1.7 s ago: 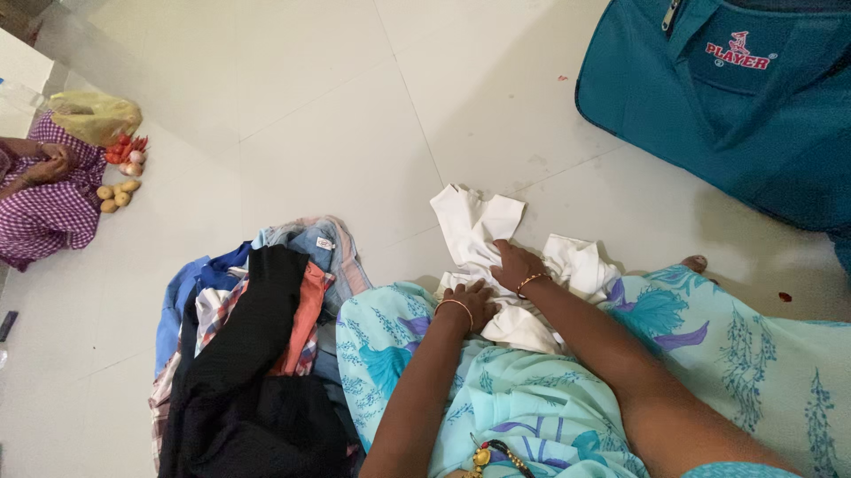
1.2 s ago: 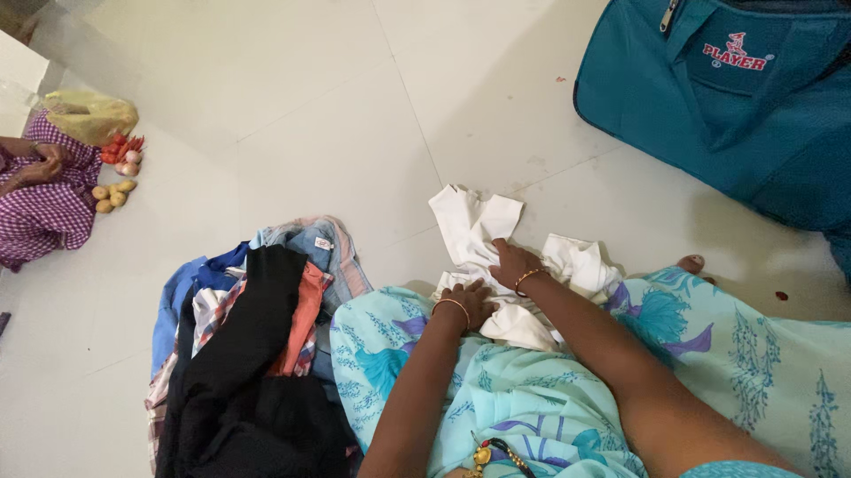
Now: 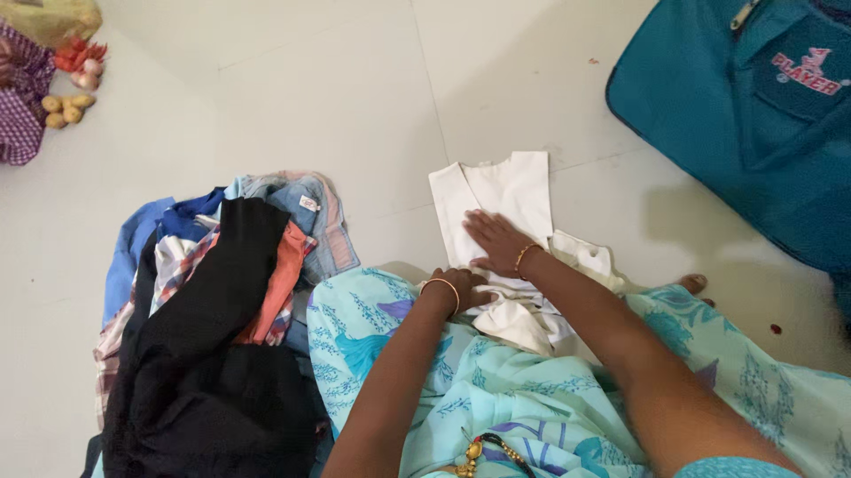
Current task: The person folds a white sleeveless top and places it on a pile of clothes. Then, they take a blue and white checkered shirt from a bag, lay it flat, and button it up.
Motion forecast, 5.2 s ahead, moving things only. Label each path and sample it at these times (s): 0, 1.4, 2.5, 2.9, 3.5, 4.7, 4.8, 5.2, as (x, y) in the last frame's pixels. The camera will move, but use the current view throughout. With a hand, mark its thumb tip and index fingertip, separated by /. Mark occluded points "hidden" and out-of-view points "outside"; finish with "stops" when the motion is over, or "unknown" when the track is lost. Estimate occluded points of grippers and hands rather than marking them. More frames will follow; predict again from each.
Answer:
white sleeveless garment: (516, 259) (517, 251) (511, 231) (537, 195) (673, 281) (584, 273) (559, 298) (385, 461)
left hand: (495, 300)/(486, 285) (501, 303)/(493, 293) (491, 260)/(450, 223) (451, 203)/(462, 182) (590, 305)/(617, 297) (366, 235)/(343, 208) (303, 271)/(282, 242) outside/(174, 473)
right hand: (474, 261)/(470, 221) (511, 235)/(533, 209) (527, 150)/(510, 142) (596, 192)/(558, 125) (719, 218)/(673, 175) (582, 204)/(561, 178) (574, 206)/(553, 181) (569, 205)/(547, 177)

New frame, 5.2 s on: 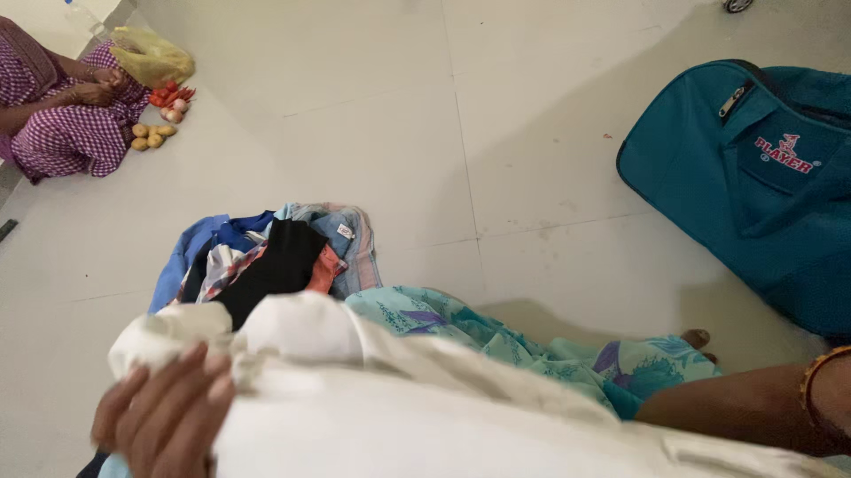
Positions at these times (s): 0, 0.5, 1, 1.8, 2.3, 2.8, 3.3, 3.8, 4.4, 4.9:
white sleeveless garment: (399, 412) (378, 260) (254, 313) (246, 317) stops
teal duffel bag: (749, 183) (749, 183) (749, 183) (739, 179) (690, 229) (694, 230) (668, 235) (668, 235) (660, 232) (716, 161)
blue and white checkered shirt: hidden hidden hidden (708, 206) (708, 206) (625, 252) (594, 262) (461, 256) (451, 264) (481, 276)
left hand: (230, 420)/(217, 391) (156, 359)/(134, 356) (183, 353)/(166, 359) (539, 279)/(551, 229) (525, 309)/(547, 267) (518, 329)/(544, 289) (531, 320)/(510, 276) (462, 275)/(464, 272) (452, 274)/(449, 269) (475, 284)/(472, 289)
right hand: (579, 214)/(563, 193) (597, 208)/(577, 182) (639, 134)/(648, 125) (584, 255)/(598, 249) (584, 222)/(601, 218) (632, 243)/(651, 217) (579, 227)/(576, 224) (499, 249)/(508, 236) (533, 257)/(537, 232) (766, 162)/(809, 115)

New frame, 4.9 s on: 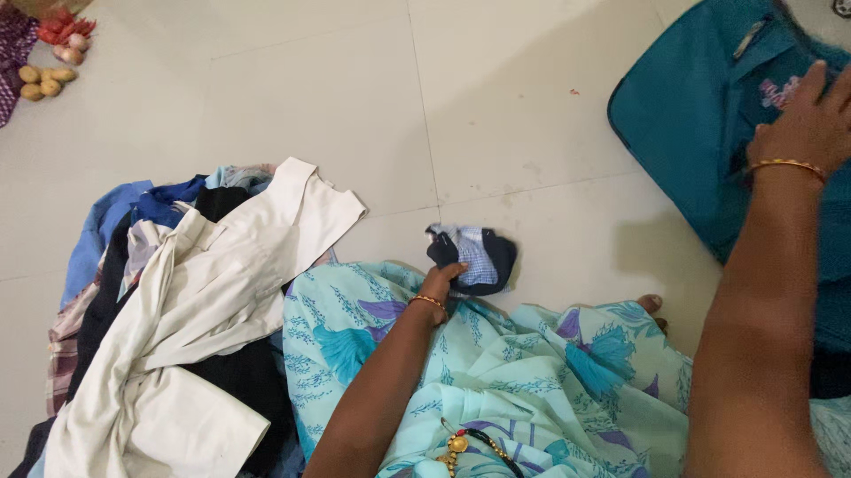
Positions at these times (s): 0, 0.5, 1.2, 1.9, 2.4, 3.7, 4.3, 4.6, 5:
blue and white checkered shirt: (472, 258) (465, 263) (461, 229) (574, 217) (544, 215) (383, 239) (458, 215) (473, 216) (473, 216)
left hand: (464, 265)/(461, 270) (445, 267)/(425, 272) (403, 222)/(416, 223) (472, 254)/(459, 174) (405, 175)/(398, 178) (293, 128)/(263, 157) (381, 143)/(338, 139) (441, 250)/(422, 219) (410, 254)/(408, 249)
right hand: (774, 131)/(829, 79) (602, 156)/(624, 126) (472, 216)/(467, 195) (584, 157)/(592, 128) (660, 159)/(676, 123) (522, 265)/(502, 248) (579, 131)/(580, 112) (521, 208)/(531, 183) (471, 262)/(497, 227)

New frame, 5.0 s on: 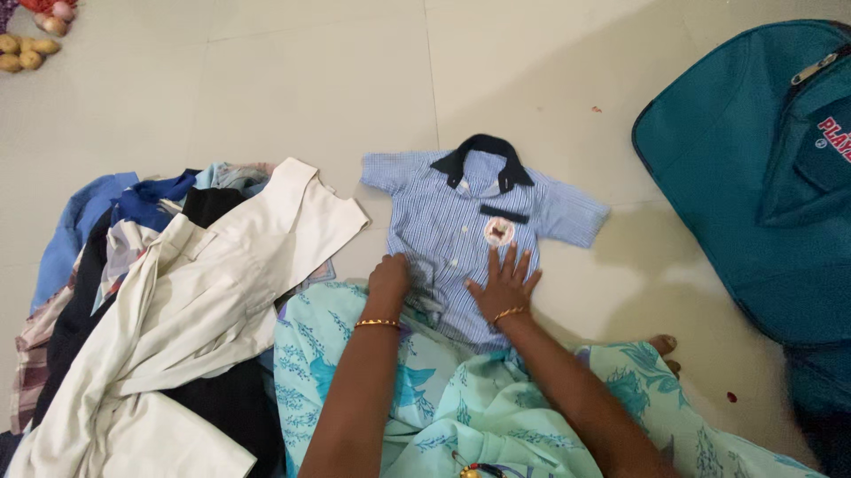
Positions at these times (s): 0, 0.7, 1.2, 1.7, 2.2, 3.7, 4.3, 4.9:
blue and white checkered shirt: (472, 236) (482, 220) (482, 228) (484, 228) (485, 226) stops
left hand: (400, 269)/(398, 262) (442, 278)/(445, 269) (454, 290)/(455, 283) (452, 297)/(451, 292) (450, 318)/(457, 312) (477, 288)/(471, 289) stops
right hand: (466, 284)/(495, 249) (473, 284)/(482, 274) (467, 333)/(467, 303) (484, 305)/(473, 291) (497, 307)/(498, 299) (482, 295)/(481, 297) (480, 283)/(479, 279) (480, 285)/(479, 282)

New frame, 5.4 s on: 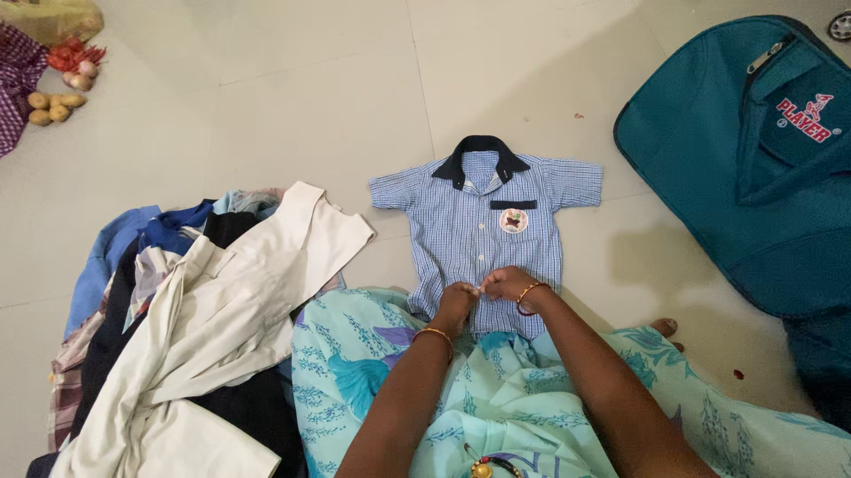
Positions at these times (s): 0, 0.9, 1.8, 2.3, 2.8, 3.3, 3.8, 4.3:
left hand: (479, 292)/(478, 293) (476, 294)/(478, 292) (474, 295)/(475, 294) (476, 296)/(476, 295) (466, 296)/(460, 283) (441, 315)/(439, 311) stops
right hand: (484, 291)/(484, 292) (482, 292)/(485, 294) (484, 293)/(482, 293) (482, 293)/(482, 294) (479, 298)/(483, 295) (481, 295)/(481, 294) (478, 303)/(484, 300) (468, 314)/(484, 283)

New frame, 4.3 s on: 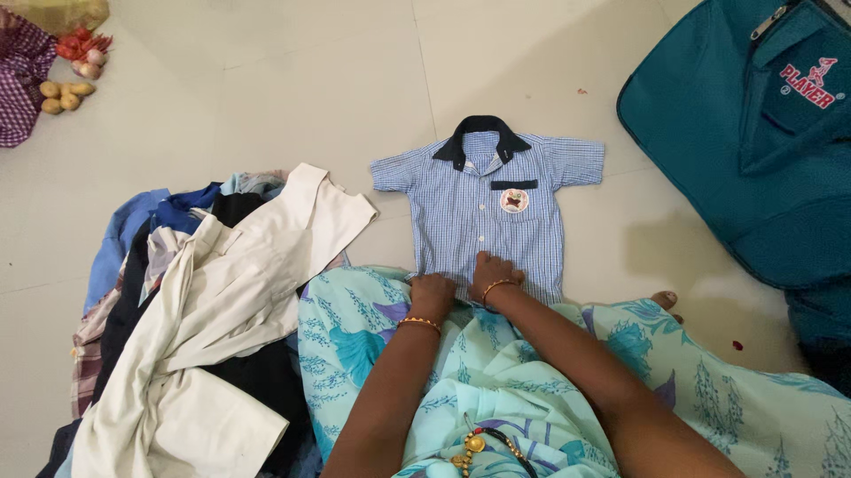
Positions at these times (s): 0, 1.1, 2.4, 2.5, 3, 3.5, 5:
left hand: (447, 292)/(444, 289) (447, 291)/(445, 291) (447, 299)/(443, 295) (446, 296)/(443, 295) (444, 296)/(442, 297) (446, 297)/(443, 297) (452, 309)/(441, 296)
right hand: (470, 289)/(486, 259) (492, 304)/(483, 269) (489, 300)/(498, 294) (486, 303)/(500, 294) (505, 292)/(503, 291) (504, 289)/(500, 290) (499, 300)/(495, 294)

